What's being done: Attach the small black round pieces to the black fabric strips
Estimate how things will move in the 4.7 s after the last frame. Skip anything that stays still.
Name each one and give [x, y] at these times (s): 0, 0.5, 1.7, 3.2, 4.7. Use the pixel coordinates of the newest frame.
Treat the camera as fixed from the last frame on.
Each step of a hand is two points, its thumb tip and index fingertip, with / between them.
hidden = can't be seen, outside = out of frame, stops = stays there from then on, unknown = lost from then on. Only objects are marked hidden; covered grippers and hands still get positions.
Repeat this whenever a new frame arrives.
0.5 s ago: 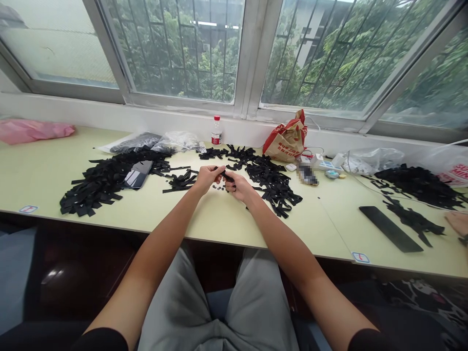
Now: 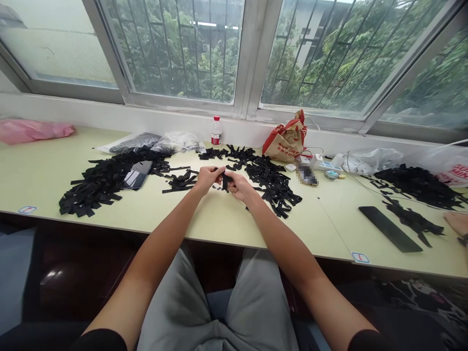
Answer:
black fabric strip: [226, 179] [226, 179] [228, 178] [198, 170] [199, 169]
left hand: [227, 168]/[223, 175] [228, 169]/[226, 177] [230, 170]/[229, 173] [196, 168]/[196, 166] [222, 176]/[226, 175]
right hand: [225, 173]/[228, 176] [226, 173]/[231, 177] [228, 176]/[231, 176] [227, 174]/[226, 176] [260, 168]/[259, 167]

